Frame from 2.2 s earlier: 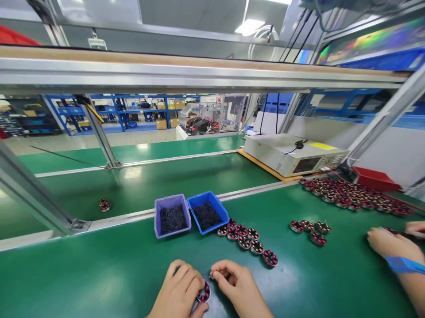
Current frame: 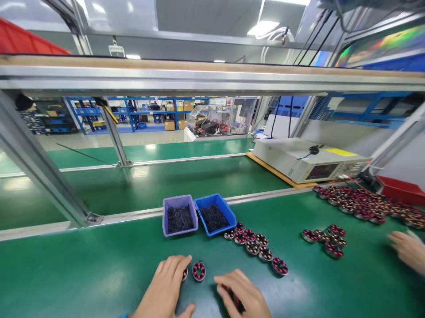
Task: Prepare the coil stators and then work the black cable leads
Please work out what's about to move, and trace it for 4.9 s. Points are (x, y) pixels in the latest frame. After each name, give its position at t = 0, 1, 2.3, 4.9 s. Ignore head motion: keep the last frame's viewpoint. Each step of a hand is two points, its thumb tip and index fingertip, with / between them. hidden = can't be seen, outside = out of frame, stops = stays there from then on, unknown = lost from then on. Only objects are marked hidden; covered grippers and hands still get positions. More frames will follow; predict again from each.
copper-wound coil stator: (184, 274) (188, 315) (179, 300) (43, 215)
copper-wound coil stator: (265, 254) (265, 254) (265, 254) outside
left hand: (185, 291)/(192, 260) outside/(188, 306) (192, 304)/(192, 269) outside/(198, 305)
right hand: (220, 281)/(212, 282) (203, 293)/(198, 297) unknown

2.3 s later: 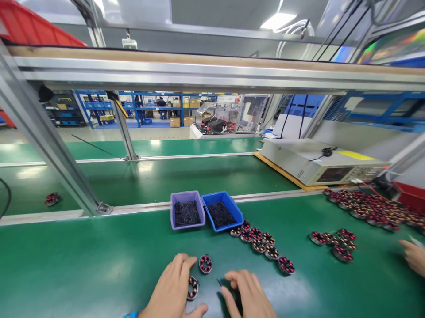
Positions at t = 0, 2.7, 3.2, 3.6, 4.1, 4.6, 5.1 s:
copper-wound coil stator: (191, 288) (76, 199) stops
pink-wound coil stator: (286, 266) (286, 266) (286, 266) (286, 266) (246, 273) (208, 280) (207, 287)
copper-wound coil stator: (272, 253) (199, 312) (200, 311) (199, 309) hidden hidden hidden
left hand: (198, 294)/(199, 262) outside/(205, 296) outside/(204, 296) outside/(202, 298) (213, 275)/(219, 269) (203, 285)/(213, 280) (204, 289)/(211, 284)

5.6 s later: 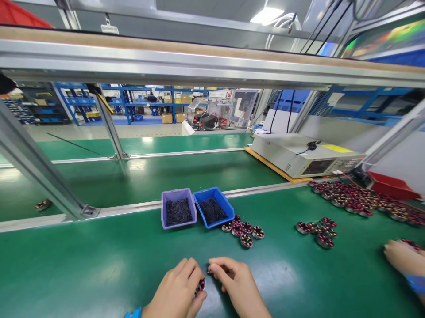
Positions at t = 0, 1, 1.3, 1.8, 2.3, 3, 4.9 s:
pink-wound coil stator: (199, 285) (200, 286) (200, 284) (200, 282) (201, 279) (136, 190) (84, 193)
left hand: (196, 288)/(202, 282) (196, 286)/(201, 280) (196, 289)/(202, 278) (201, 284)/(205, 280) (196, 301)/(200, 264) (144, 191)/(140, 187) unknown
right hand: (209, 261)/(204, 261) (212, 277)/(199, 276) (213, 273)/(204, 266) (214, 279)/(204, 281) (222, 275)/(205, 265) (249, 225)/(240, 222) unknown

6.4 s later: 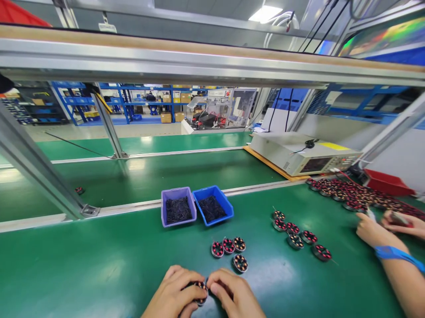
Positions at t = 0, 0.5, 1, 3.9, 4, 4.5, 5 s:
copper-wound coil stator: (200, 292) (199, 294) (199, 294) (194, 262) stops
left hand: (198, 297)/(206, 296) (196, 296)/(204, 296) (197, 295)/(205, 297) outside/(198, 311) outside/(198, 312) outside/(199, 312) outside/(199, 310)
right hand: (211, 277)/(208, 291) (218, 272)/(208, 266) (218, 270)/(209, 270) (211, 293)/(208, 275) (211, 294)/(207, 276) (213, 293)/(210, 273) (207, 296)/(204, 279)

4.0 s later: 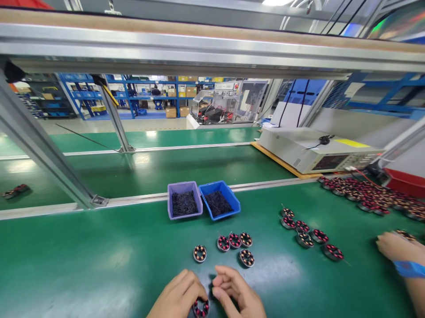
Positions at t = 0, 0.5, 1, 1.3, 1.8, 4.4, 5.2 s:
copper-wound coil stator: (200, 254) (200, 254) (200, 254) (200, 254) (200, 254) (201, 255) (137, 175)
pink-wound coil stator: (201, 307) (198, 307) (198, 308) (198, 309) (198, 309) (196, 276) (139, 183)
left hand: outside/(204, 301) (207, 317)/(204, 301) outside/(205, 300) outside/(204, 299) outside/(204, 298) (200, 269)/(201, 244) (142, 176)/(134, 171)

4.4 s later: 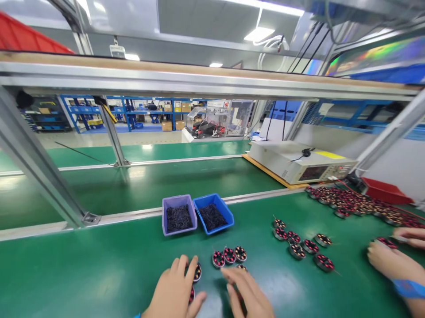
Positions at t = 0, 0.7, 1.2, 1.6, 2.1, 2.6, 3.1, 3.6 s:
copper-wound coil stator: (195, 272) (133, 191) (115, 196) stops
pink-wound coil stator: (190, 294) (134, 198) (99, 206) (99, 206) (99, 206) (99, 206) (99, 206) hidden
pink-wound coil stator: (218, 259) (218, 259) (216, 264) (209, 282) (198, 308) (199, 308) (199, 307) (195, 299)
left hand: (196, 291)/(196, 261) (138, 191)/(130, 185) (212, 269)/(218, 272) unknown

